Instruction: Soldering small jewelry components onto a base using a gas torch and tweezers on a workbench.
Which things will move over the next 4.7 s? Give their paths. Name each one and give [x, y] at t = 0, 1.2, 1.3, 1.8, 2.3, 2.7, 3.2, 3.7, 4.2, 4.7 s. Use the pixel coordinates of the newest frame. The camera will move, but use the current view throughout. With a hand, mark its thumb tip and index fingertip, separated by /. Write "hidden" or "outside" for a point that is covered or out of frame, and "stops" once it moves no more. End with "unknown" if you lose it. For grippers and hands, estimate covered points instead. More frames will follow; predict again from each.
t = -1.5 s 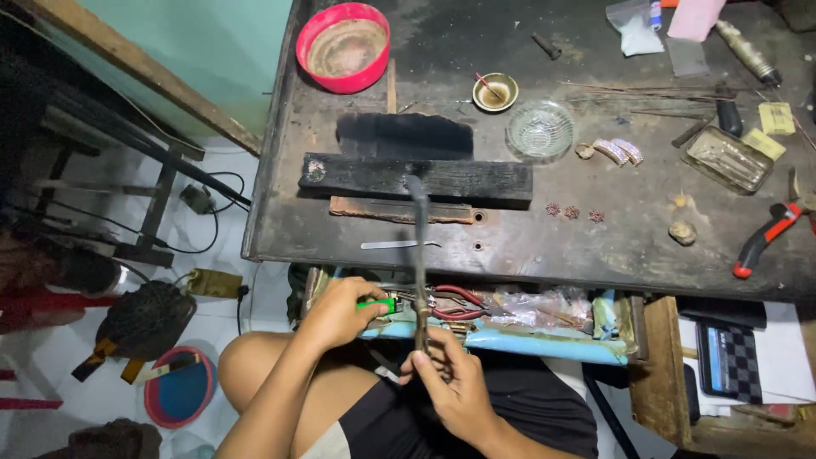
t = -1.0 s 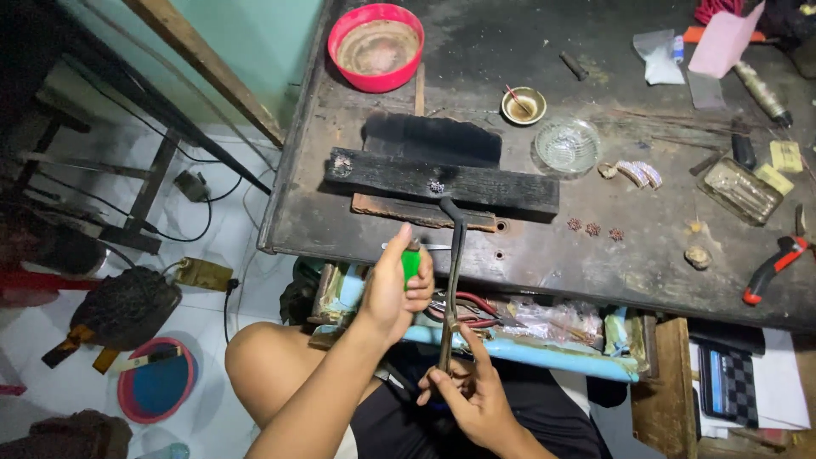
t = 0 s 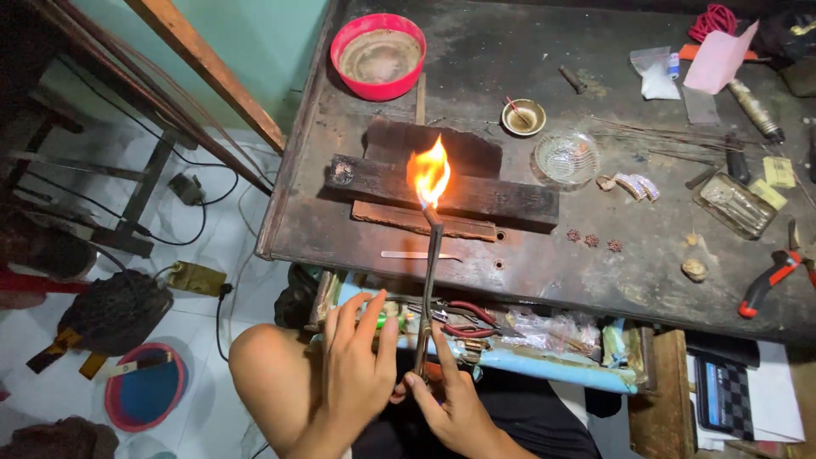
metal gas torch: [427, 300] [388, 270] stops
green lighter: [377, 319] [392, 303] stops
steel tweezers: [418, 255] [422, 260] [425, 261] [506, 224] [493, 227] [471, 221] stops
left hand: [394, 322]/[388, 294] [379, 322]/[377, 308] stops
right hand: [410, 383]/[436, 323] [396, 290]/[399, 262] [399, 291]/[403, 270] [494, 259]/[506, 235] [495, 239]/[514, 244] [479, 231]/[482, 226] [475, 232]/[478, 226] stops

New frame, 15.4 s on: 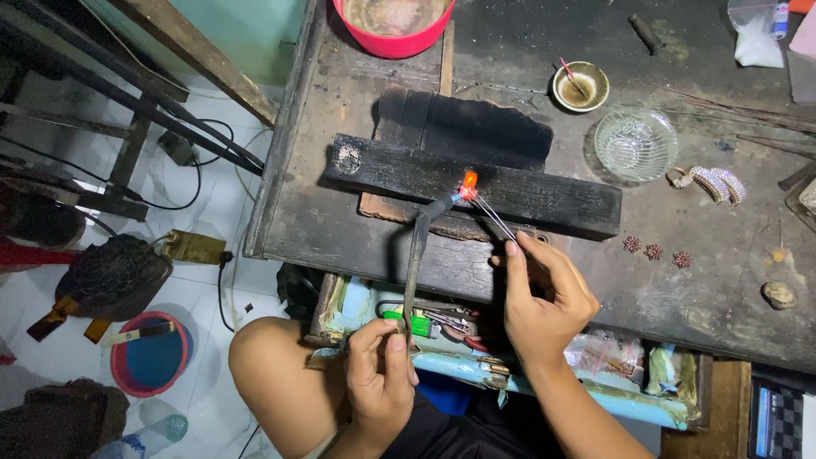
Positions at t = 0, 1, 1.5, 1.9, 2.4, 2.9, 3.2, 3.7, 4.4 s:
metal gas torch: [411, 280] [412, 279] [412, 279] [408, 282] [410, 276] [409, 268] [415, 275] outside hidden
steel tweezers: [504, 227] [511, 228] [511, 230] [516, 230] [575, 323] [588, 349] [582, 350] [571, 350] [562, 347]
left hand: [395, 343]/[396, 326] [396, 342]/[396, 325] [397, 343]/[396, 327] [395, 345]/[391, 330] [395, 340]/[396, 323] [393, 337]/[393, 321] [395, 336]/[398, 319] outside [205, 200]/[198, 188]
right hand: [516, 243]/[522, 237] [522, 245]/[528, 240] [522, 246]/[528, 240] [526, 251]/[531, 245] [576, 332]/[586, 327] [589, 357]/[601, 374] [581, 355]/[594, 378] [575, 363]/[590, 389] [562, 368]/[579, 399]

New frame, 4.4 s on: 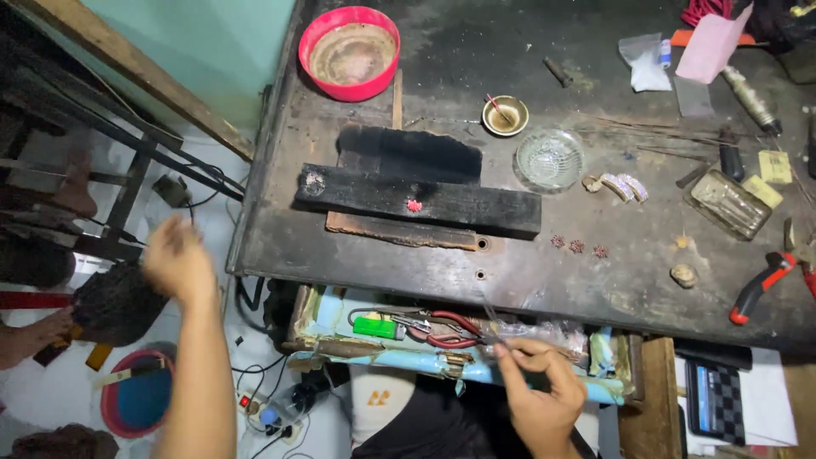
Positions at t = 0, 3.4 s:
steel tweezers: [497, 329] [354, 191]
left hand: [191, 230]/[185, 220] [340, 192]/[348, 189]
right hand: [499, 347]/[513, 372] [528, 411]/[535, 418]

